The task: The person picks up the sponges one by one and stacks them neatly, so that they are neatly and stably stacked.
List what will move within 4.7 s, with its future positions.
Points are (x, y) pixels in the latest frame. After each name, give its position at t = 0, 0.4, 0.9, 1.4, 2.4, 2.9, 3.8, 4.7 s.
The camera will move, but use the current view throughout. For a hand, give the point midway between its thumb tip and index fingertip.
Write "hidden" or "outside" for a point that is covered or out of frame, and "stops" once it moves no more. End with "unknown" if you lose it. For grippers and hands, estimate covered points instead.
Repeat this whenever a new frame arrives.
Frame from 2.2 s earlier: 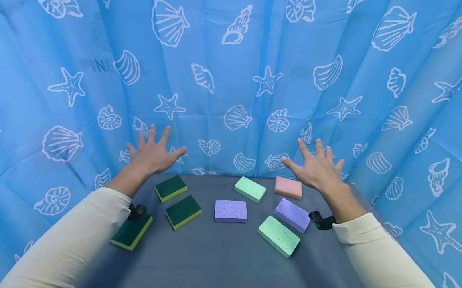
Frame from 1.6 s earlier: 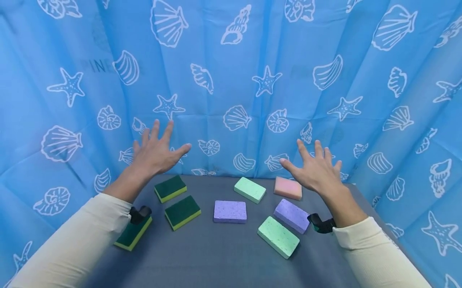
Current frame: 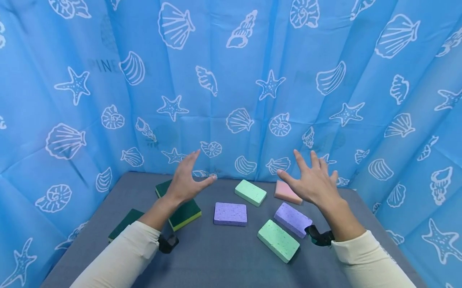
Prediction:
left hand: (212, 163) (216, 174) (222, 188) (227, 202) (225, 210) stops

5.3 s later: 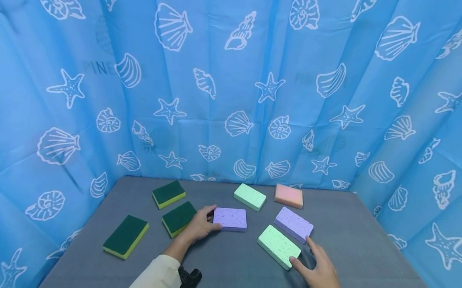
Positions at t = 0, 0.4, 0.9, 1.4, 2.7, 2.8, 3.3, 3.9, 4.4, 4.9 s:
light green sponge: (279, 246) (279, 246) (279, 246) (282, 246) (279, 213) (275, 212) (262, 208) (253, 203) (245, 202) (238, 206)
right hand: (303, 246) (299, 253) (297, 257) (300, 256) (299, 218) (295, 216) (282, 209) (273, 205) (264, 203) (257, 206)

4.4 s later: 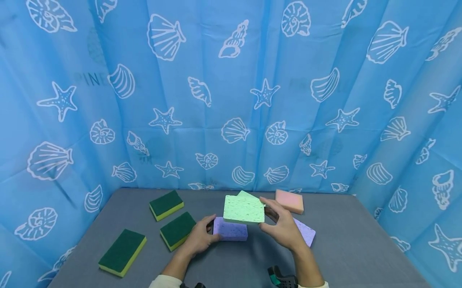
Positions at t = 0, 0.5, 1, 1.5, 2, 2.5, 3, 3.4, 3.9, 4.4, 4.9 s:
light green sponge: (244, 210) (238, 214) (234, 217) (231, 221) stops
right hand: (264, 210) (257, 214) (253, 217) (249, 220) (249, 221) (248, 223) (250, 223) (249, 223) (250, 223) (256, 217) (274, 209)

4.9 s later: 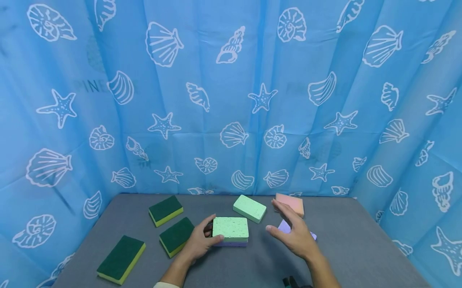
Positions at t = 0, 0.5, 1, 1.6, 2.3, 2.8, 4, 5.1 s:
purple sponge: (296, 234) (296, 234) (296, 234) (296, 234) (296, 234) (297, 236) (301, 233) (303, 225)
right hand: (274, 212) (291, 211) (306, 211) (321, 215) (320, 226) (315, 236) (317, 237) (320, 227)

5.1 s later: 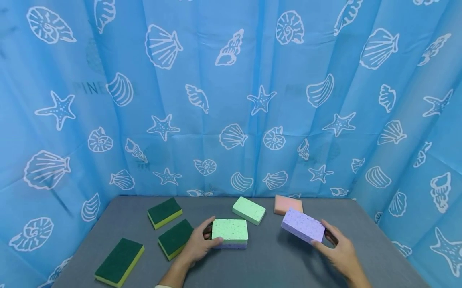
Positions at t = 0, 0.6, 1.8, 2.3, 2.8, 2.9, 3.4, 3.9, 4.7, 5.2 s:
purple sponge: (302, 226) (304, 222) (285, 211) (274, 208) (266, 207) (264, 208) (253, 208) (243, 209) (235, 217) (231, 222)
right hand: (320, 229) (321, 224) (302, 214) (292, 210) (284, 208) (281, 208) (271, 208) (260, 209) (252, 216) (247, 219)

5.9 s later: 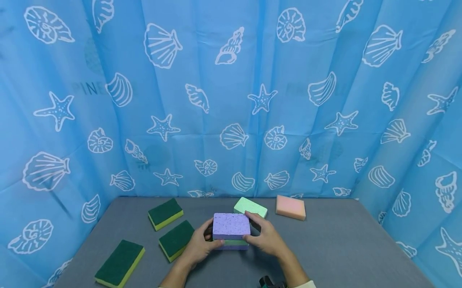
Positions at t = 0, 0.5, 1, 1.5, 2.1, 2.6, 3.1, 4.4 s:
right hand: (248, 223) (248, 224) (248, 224) (248, 224) (248, 223) (263, 208) (267, 202) (266, 214)

